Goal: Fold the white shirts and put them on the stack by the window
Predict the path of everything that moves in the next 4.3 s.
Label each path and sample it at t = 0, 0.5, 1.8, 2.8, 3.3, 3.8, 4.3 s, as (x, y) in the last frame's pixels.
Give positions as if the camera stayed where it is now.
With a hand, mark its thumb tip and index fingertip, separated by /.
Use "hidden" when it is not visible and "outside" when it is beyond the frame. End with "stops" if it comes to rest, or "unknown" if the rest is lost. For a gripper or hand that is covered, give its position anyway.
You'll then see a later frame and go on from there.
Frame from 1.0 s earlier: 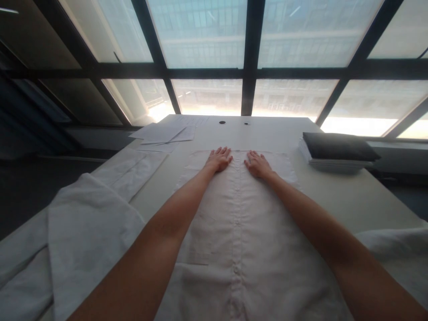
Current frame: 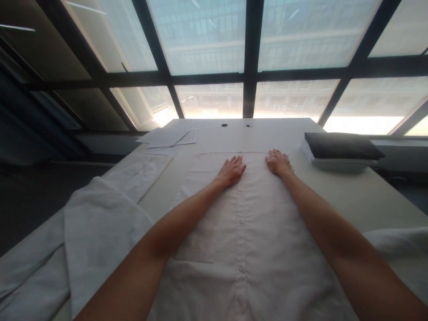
left hand: (244, 166)/(242, 156) (218, 160)/(217, 154) (215, 159)/(213, 153) (242, 175)/(238, 166) (215, 181)/(215, 172) (238, 231)/(241, 212) (204, 245)/(210, 222)
right hand: (267, 158)/(269, 153) (267, 158)/(269, 153) (245, 182)/(246, 172) (275, 166)/(279, 159) (279, 168)/(281, 162) (247, 221)/(245, 204) (282, 220)/(283, 202)

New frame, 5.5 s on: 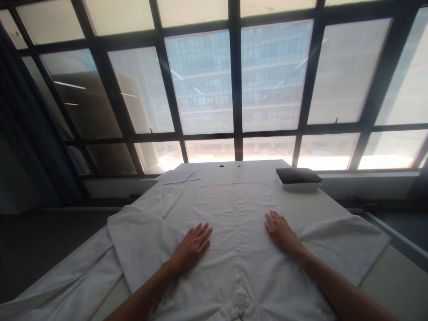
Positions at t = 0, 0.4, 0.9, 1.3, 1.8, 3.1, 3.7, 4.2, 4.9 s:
left hand: (209, 242)/(213, 229) (209, 242)/(212, 229) (208, 241)/(211, 229) (278, 248)/(275, 230) (307, 257)/(297, 234) (305, 255)/(301, 236) (305, 256)/(302, 236) (291, 222)/(278, 206) (298, 246)/(304, 243)
right hand: (267, 224)/(266, 214) (266, 225)/(266, 215) (286, 231)/(282, 219) (290, 227)/(287, 217) (304, 222)/(295, 212) (373, 237)/(373, 230) (366, 213)/(366, 201) (303, 254)/(289, 253) (317, 224)/(320, 214)

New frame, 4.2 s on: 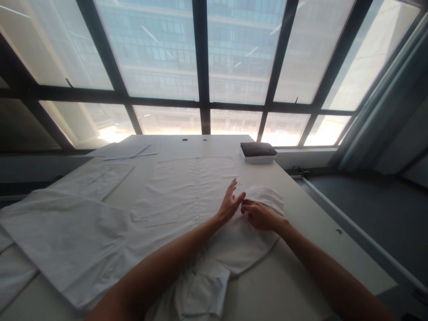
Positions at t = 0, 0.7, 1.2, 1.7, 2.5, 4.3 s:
left hand: (244, 191)/(235, 178) (248, 209)/(253, 206) (250, 199)/(234, 178) (240, 191)/(232, 181) (229, 188)/(227, 179) unknown
right hand: (251, 215)/(240, 216) (265, 190)/(268, 182) (240, 219)/(232, 207) (246, 211)/(238, 208) (262, 191)/(257, 190) (251, 200)/(246, 193)

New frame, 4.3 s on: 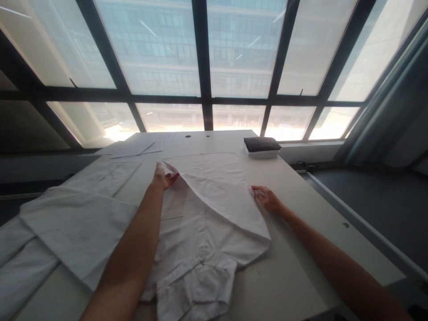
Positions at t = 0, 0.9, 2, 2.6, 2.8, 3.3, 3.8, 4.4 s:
right hand: (256, 195)/(250, 188) (255, 196)/(250, 190) (252, 190)/(248, 187) (248, 194)/(242, 187) (247, 194)/(243, 186) (250, 190)/(245, 184) (253, 187)/(250, 183) (259, 183)/(254, 178)

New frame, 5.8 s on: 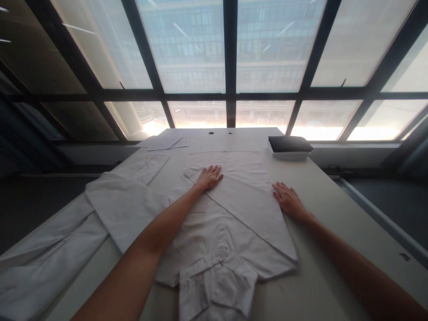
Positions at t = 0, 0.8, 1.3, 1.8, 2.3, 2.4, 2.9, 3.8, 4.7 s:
left hand: (222, 175)/(221, 167) (211, 170)/(208, 165) stops
right hand: (275, 193)/(272, 185) (270, 188)/(269, 179) (253, 204)/(256, 191) (279, 198)/(281, 190) (266, 201)/(264, 190) (256, 211)/(253, 196) (269, 248)/(261, 224) (242, 208)/(243, 192) (259, 195)/(267, 186)

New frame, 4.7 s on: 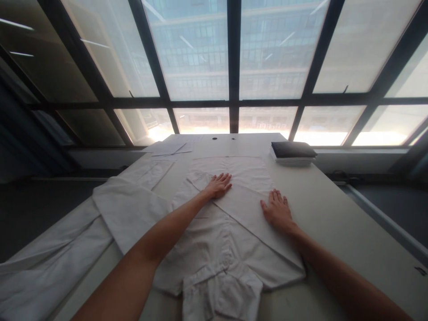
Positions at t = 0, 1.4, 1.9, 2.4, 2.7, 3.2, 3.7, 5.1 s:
right hand: (263, 201)/(271, 192) (257, 203)/(263, 192) (262, 202)/(269, 193) (262, 202)/(269, 193) (258, 203)/(261, 189) (261, 201)/(269, 191) (264, 195)/(266, 184) (245, 173)/(248, 167)

